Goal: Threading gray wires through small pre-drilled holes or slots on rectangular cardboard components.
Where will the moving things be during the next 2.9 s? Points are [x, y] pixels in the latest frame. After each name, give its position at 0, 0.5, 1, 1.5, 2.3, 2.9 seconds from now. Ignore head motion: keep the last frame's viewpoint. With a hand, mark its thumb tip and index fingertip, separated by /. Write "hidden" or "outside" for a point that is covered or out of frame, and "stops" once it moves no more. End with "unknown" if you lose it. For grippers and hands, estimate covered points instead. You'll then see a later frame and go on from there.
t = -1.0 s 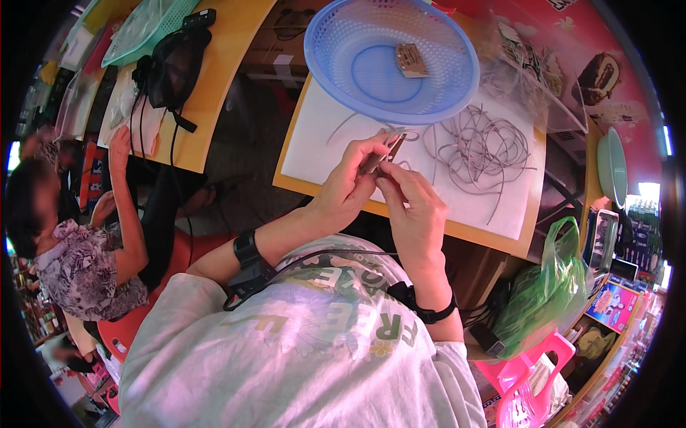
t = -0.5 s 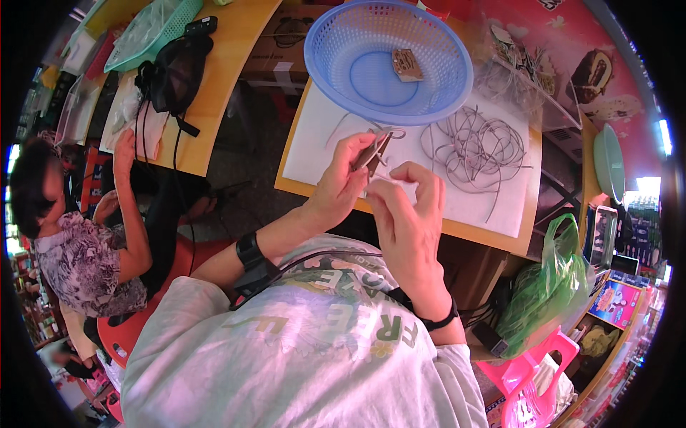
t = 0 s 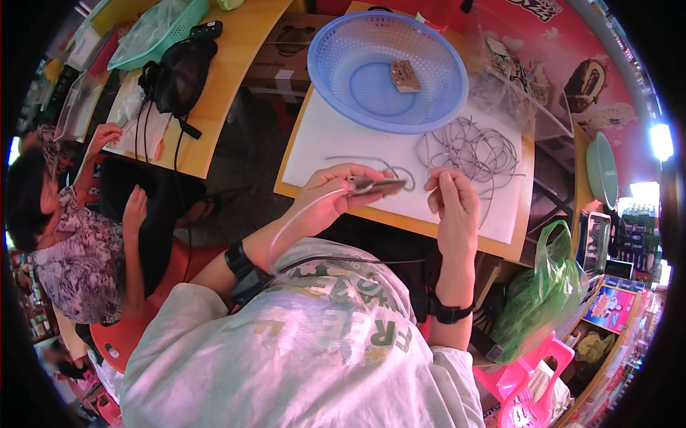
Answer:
brown cardboard tag: [376, 186] [370, 220] [376, 203] [375, 178] [377, 173] [380, 169]
gray wire: [359, 188] [360, 217] [353, 190] [355, 179] [362, 184] [366, 187]
left hand: [351, 182]/[375, 171] [347, 208]/[371, 206] [348, 191]/[369, 184] [352, 172]/[365, 166] [356, 175]/[365, 170] [360, 184]/[366, 174]
right hand: [438, 176]/[424, 174] [475, 187]/[465, 179] [420, 202]/[412, 182] [387, 194]/[394, 190] [383, 188]/[389, 182] [379, 188]/[376, 181]

